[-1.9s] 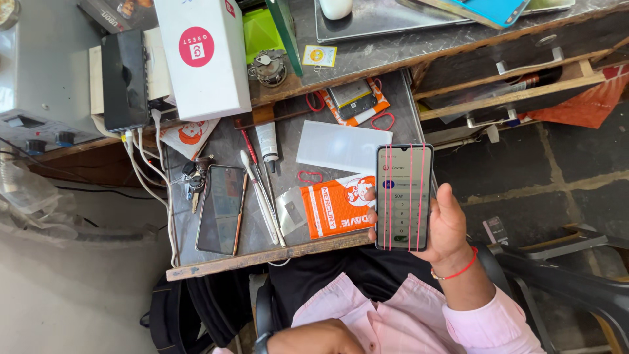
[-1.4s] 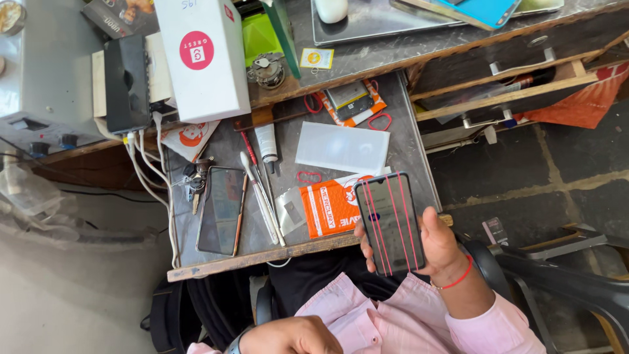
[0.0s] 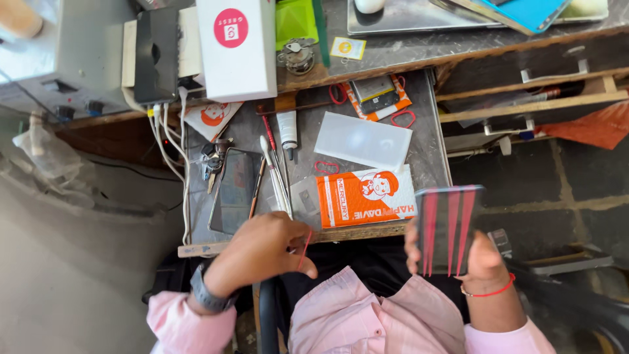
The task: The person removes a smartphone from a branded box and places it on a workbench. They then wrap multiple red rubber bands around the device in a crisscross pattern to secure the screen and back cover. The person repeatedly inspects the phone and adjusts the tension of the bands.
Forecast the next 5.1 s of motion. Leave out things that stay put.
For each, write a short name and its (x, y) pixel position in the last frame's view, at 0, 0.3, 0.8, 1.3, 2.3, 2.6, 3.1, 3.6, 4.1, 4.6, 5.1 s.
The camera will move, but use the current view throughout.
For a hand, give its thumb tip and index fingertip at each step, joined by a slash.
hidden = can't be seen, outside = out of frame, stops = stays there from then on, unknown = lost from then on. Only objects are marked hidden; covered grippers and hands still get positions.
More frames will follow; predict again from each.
smartphone with light blue frame: (447, 231) (369, 262) (422, 243) (372, 256) (380, 266) (383, 252) (379, 254) (366, 274) (364, 285) (383, 269) (385, 266)
red rubber band: (306, 248) (320, 242) (350, 230) (357, 243) (365, 247) (373, 225) (369, 227) (348, 253) (346, 268) (376, 245) (380, 246)
left hand: (314, 275)/(298, 247) (355, 278)/(355, 234) (238, 252)/(279, 270) (364, 277)/(368, 235) (361, 258)/(366, 222) (360, 244)/(351, 202) (345, 231)/(343, 217) (316, 230)/(349, 219) (352, 244)/(358, 242) (353, 268)/(369, 232) (359, 274)/(365, 238)
right hand: (500, 260)/(416, 221) (383, 300)/(355, 269) (472, 288)/(399, 227) (380, 315)/(357, 236) (410, 277)/(354, 243) (429, 244)/(356, 241) (425, 237)/(350, 243) (408, 242)/(339, 268) (400, 243)/(336, 272) (420, 224)/(360, 260) (435, 231)/(366, 270)

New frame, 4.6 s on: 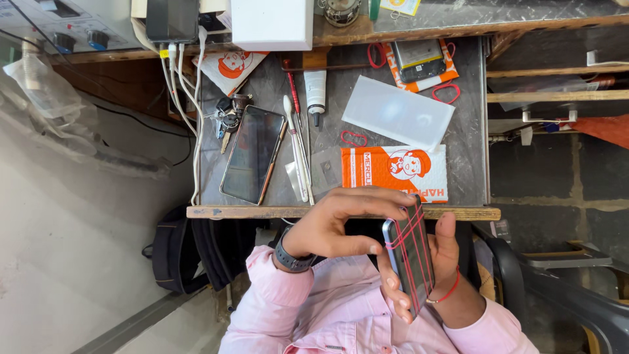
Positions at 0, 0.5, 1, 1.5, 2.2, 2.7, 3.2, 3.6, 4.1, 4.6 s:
smartphone with light blue frame: (410, 256) (411, 253) (411, 249) (407, 252) (459, 218) (474, 225) (475, 230) (454, 257) (434, 278) (437, 276)
red rubber band: (405, 230) (408, 230) (412, 242) (409, 255) (490, 199) (526, 211) (531, 220) (512, 264) (483, 302) (484, 305)
left hand: (380, 252)/(401, 215) (384, 259)/(398, 222) (376, 242)/(386, 227) (374, 248)/(383, 240) (386, 236)/(383, 209) (396, 248)/(417, 233) (401, 246)/(415, 232) (381, 237)/(400, 237) (380, 246)/(391, 246) (382, 238)/(395, 240)
right hand: (452, 211)/(385, 244) (464, 220)/(387, 253) (472, 272)/(380, 248) (459, 300)/(388, 240) (521, 253)/(434, 211) (526, 276)/(494, 193) (520, 287)/(497, 199) (419, 293)/(398, 238) (483, 287)/(401, 257) (485, 285)/(403, 249)

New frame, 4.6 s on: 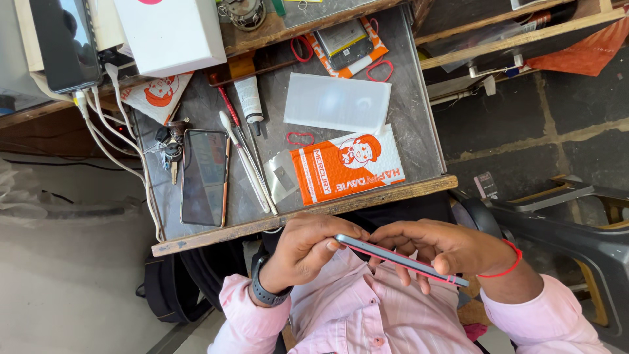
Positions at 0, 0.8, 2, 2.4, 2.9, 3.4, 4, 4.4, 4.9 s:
smartphone with light blue frame: (402, 261) (409, 217) (404, 226) (398, 229) (398, 233) (396, 234) (397, 236) (397, 237) (399, 226)
red rubber band: (451, 280) (453, 203) (419, 207) (411, 211) (409, 214) (408, 213) (412, 213) (413, 208) (411, 205)
left hand: (339, 237)/(355, 233) (343, 235)/(356, 225) (366, 241)/(376, 233) (369, 233)/(374, 236) (373, 230)/(377, 236) (375, 228)/(375, 238) (373, 249)/(377, 243) (382, 244)/(380, 247) (371, 241)/(379, 233)
right hand: (446, 263)/(372, 237) (500, 221)/(461, 166) (481, 205)/(408, 185) (472, 211)/(400, 191) (473, 218)/(396, 198) (478, 208)/(398, 197) (486, 191)/(400, 194) (484, 182)/(398, 189) (488, 191)/(403, 185)

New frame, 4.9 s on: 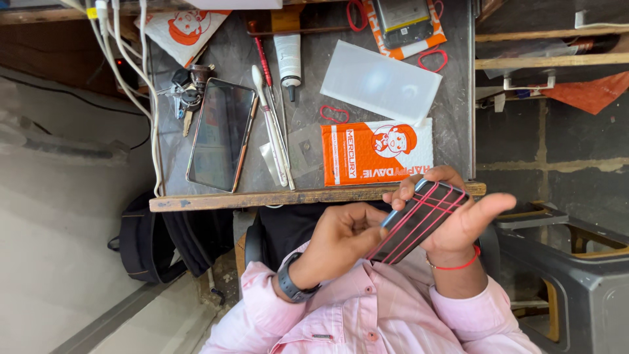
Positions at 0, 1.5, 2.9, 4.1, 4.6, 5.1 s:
smartphone with light blue frame: (417, 221) (437, 197) (444, 186) (456, 189) (385, 230) (377, 225)
red rubber band: (434, 203) (483, 184) (423, 223) (416, 232) stops
red rubber band: (334, 114) (334, 114) (361, 141) (363, 239) (384, 227) (368, 214)
left hand: (385, 232)/(393, 225) (366, 216)/(392, 207) (365, 145)/(365, 138) (300, 282)/(340, 175) (381, 279)/(383, 216) (387, 251)/(375, 199)
right hand: (516, 201)/(430, 181) (543, 193)/(492, 167) (449, 240)/(397, 163) (452, 258)/(393, 185) (391, 298)/(369, 212) (401, 215)/(354, 201)

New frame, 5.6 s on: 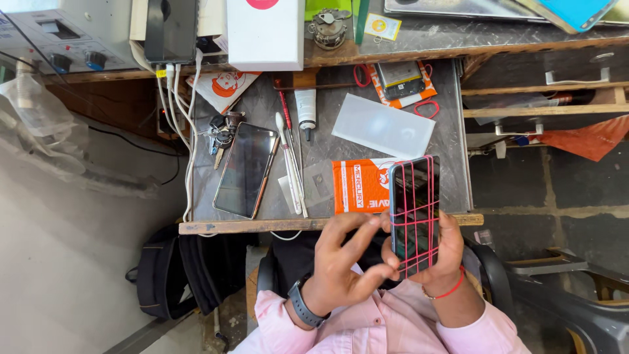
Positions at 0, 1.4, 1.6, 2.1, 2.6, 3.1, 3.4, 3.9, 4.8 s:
smartphone with light blue frame: (415, 216) (506, 241) (504, 236) (491, 240) (487, 244) (486, 234) (465, 234) (493, 240) (436, 255)
red rubber band: (417, 259) (483, 275) (481, 270) (469, 273) (469, 278) (465, 266) (444, 267) (440, 275) (433, 288)
red rubber band: (415, 216) (506, 241) (503, 237) (491, 239) (485, 245) (485, 235) (464, 236) (488, 245) (435, 261)
red rubber band: (428, 71) (428, 71) (428, 71) (428, 71) (427, 97) (427, 132) (415, 188) (414, 239) (382, 242)
left hand: (391, 266)/(374, 219) (414, 107)/(416, 105) (401, 103)/(403, 102) (368, 82)/(370, 82) (440, 81)/(437, 80) (427, 129)/(422, 129) (415, 186)/(414, 184) (326, 239)/(336, 261) (350, 259)/(347, 254)
right hand: (444, 209)/(392, 213) (573, 236)/(492, 211) (571, 230)/(490, 205) (557, 236)/(468, 201) (554, 242)/(456, 207) (544, 251)/(459, 192) (504, 260)/(424, 201) (541, 271)/(457, 236) (480, 248)/(399, 239)

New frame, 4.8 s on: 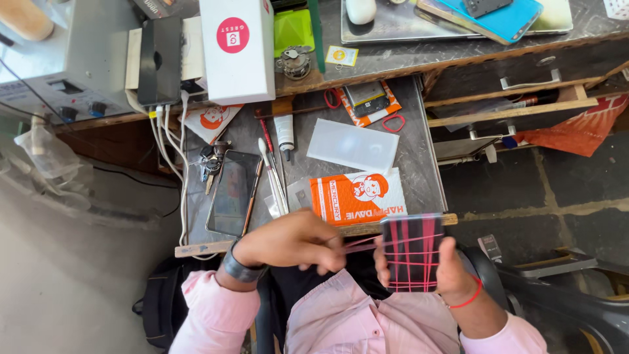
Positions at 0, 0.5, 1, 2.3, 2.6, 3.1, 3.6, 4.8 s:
smartphone with light blue frame: (413, 253) (375, 264) (392, 269) (394, 253) (391, 254) (386, 258) (376, 275) (383, 141)
red rubber band: (413, 284) hidden hidden (412, 285) (411, 285) (407, 288) (400, 294) (376, 173)
red rubber band: (413, 259) hidden hidden (395, 255) (394, 259) (390, 263) (379, 276) (381, 152)
red rubber band: (362, 245) (376, 263) (376, 255) (381, 231) (378, 232) (372, 235) (353, 256) (387, 114)
left hand: (327, 261)/(328, 258) (375, 297)/(377, 258) (377, 267)/(388, 244) (357, 246)/(358, 219) (353, 252)/(355, 218) (356, 256)/(354, 220) (368, 235)/(363, 234) (361, 174)/(357, 120)
right hand: (451, 242)/(379, 242) (381, 270)/(370, 269) (397, 252)/(367, 279) (432, 218)/(368, 250) (430, 217)/(364, 254) (419, 223)/(361, 259) (398, 236)/(351, 276) (411, 143)/(386, 130)

